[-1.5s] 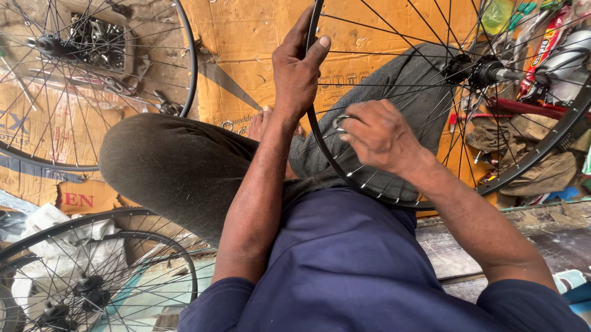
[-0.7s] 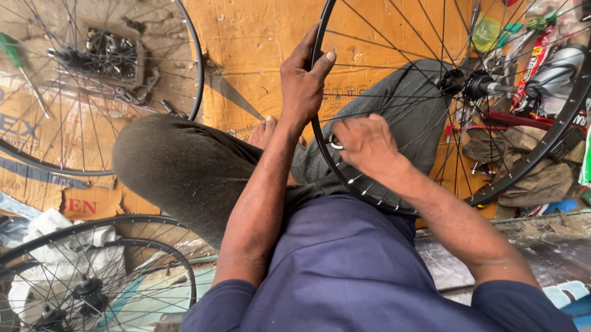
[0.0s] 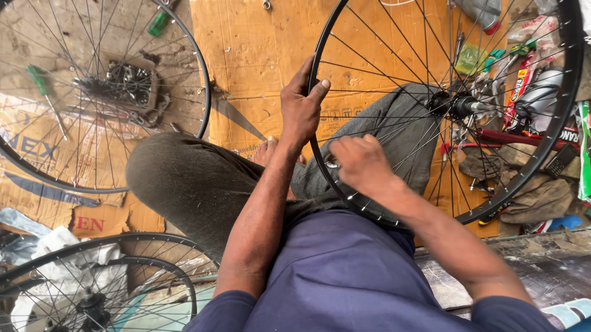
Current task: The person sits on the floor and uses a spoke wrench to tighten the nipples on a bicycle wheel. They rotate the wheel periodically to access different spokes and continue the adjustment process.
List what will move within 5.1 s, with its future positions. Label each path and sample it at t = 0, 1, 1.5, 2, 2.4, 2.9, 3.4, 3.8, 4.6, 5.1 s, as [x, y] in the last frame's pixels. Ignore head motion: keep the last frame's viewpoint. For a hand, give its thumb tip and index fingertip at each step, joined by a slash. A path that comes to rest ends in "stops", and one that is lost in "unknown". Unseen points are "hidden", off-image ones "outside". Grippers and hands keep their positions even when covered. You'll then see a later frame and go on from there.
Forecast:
round metal spoke wrench: [332, 160] [350, 146] [343, 152] [342, 152] [340, 156] [344, 156] [341, 157] [341, 171] [333, 159] [336, 161]
left hand: [325, 85]/[312, 57] [317, 72]/[313, 55] [305, 65]/[313, 56] [311, 63]/[315, 55] [311, 66]/[314, 57] [312, 69]/[314, 59] [305, 68]/[317, 65] [320, 73]/[312, 60] [333, 83]/[315, 53] [333, 83]/[316, 53]
right hand: [344, 161]/[334, 151] [348, 157]/[352, 148] [336, 159]/[346, 149] [337, 156]/[345, 149] [338, 155]/[346, 153] [343, 156]/[348, 152] [341, 162]/[340, 152] [344, 185]/[344, 177] [341, 163]/[340, 152] [336, 168]/[334, 152]

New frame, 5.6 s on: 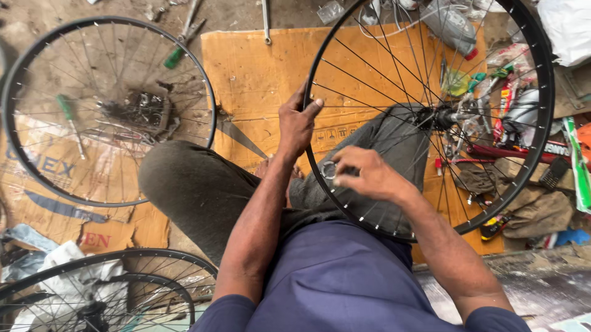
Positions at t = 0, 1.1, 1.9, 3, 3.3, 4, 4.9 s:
round metal spoke wrench: [330, 170] [342, 171] [336, 172] [339, 187] [334, 181] stops
right hand: [339, 181]/[339, 172] [338, 177]/[344, 166] [338, 171]/[339, 165] [339, 200]/[343, 192] [335, 183]/[330, 176] [344, 191]/[345, 183] [339, 195]/[335, 182]

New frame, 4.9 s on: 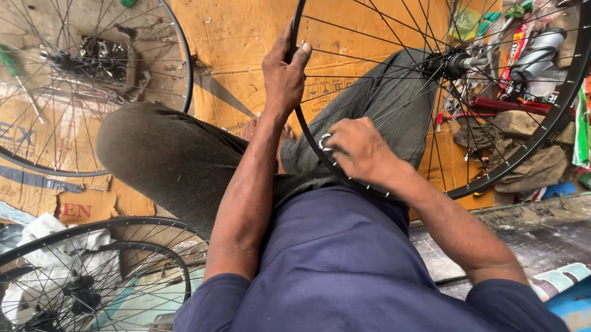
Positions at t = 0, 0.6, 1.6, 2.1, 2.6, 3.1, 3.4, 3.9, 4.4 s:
round metal spoke wrench: [328, 142] [329, 144] [341, 146] [318, 134] [317, 139] [322, 143] stops
right hand: [334, 157]/[330, 142] [335, 153]/[336, 148] [343, 164]/[339, 139] [321, 140]/[316, 129] [320, 142]/[315, 133] [330, 156]/[321, 139] [327, 149]/[323, 143] [332, 155]/[332, 143] [329, 145]/[323, 134]

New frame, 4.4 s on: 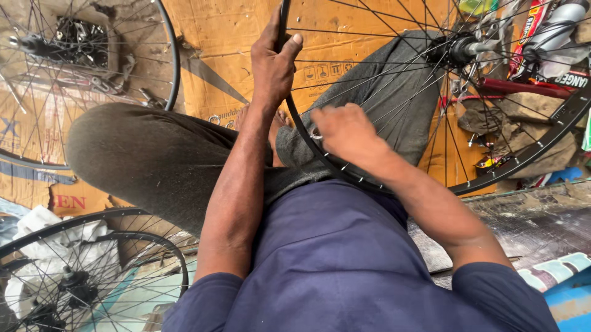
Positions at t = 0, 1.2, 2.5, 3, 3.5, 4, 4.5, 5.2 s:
round metal spoke wrench: [317, 132] [316, 131] [320, 124] [318, 129] [319, 129] [319, 131] [321, 129] [327, 123]
right hand: [327, 132]/[320, 121] [317, 134]/[312, 122] [322, 128]/[317, 120] [326, 127]/[321, 120] [329, 134]/[315, 117] [326, 145]/[315, 121] [332, 136]/[320, 121] [324, 131]/[334, 120]

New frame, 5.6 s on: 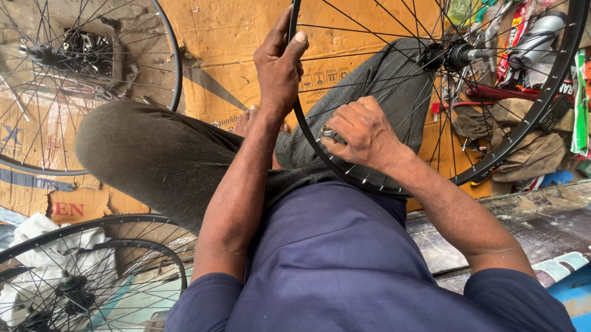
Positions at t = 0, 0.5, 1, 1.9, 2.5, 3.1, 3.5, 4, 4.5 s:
round metal spoke wrench: [330, 134] [328, 134] [324, 135] [327, 136] [335, 105] [321, 135] stops
right hand: [324, 139]/[334, 128] [326, 134]/[332, 129] [327, 140]/[319, 131] [332, 131]/[330, 128] [336, 121]/[336, 108] [330, 141]/[326, 127] [331, 137]/[324, 125] [330, 149]/[320, 124] [334, 147]/[336, 133]

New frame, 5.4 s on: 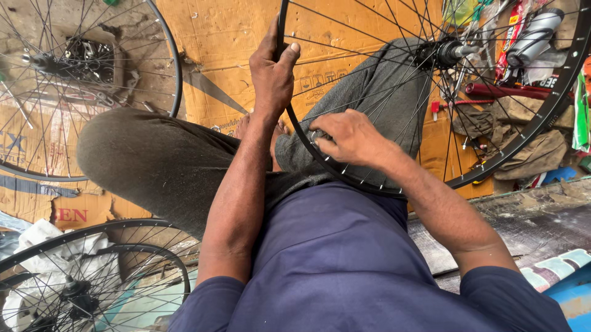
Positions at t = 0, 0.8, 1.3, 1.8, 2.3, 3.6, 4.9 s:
round metal spoke wrench: [318, 136] [320, 139] [323, 138] [327, 117] [321, 133] [316, 134] [321, 143]
left hand: [295, 47]/[279, 15] [294, 50]/[277, 15] [295, 50]/[279, 15] [294, 43]/[267, 17] [297, 44]/[279, 11] [296, 47]/[278, 14] [289, 41]/[272, 10]
right hand: [317, 140]/[313, 128] [327, 153]/[316, 129] [326, 151]/[316, 129] [330, 118]/[323, 109] [331, 125]/[322, 118] [329, 134]/[322, 127] [331, 138]/[324, 134]

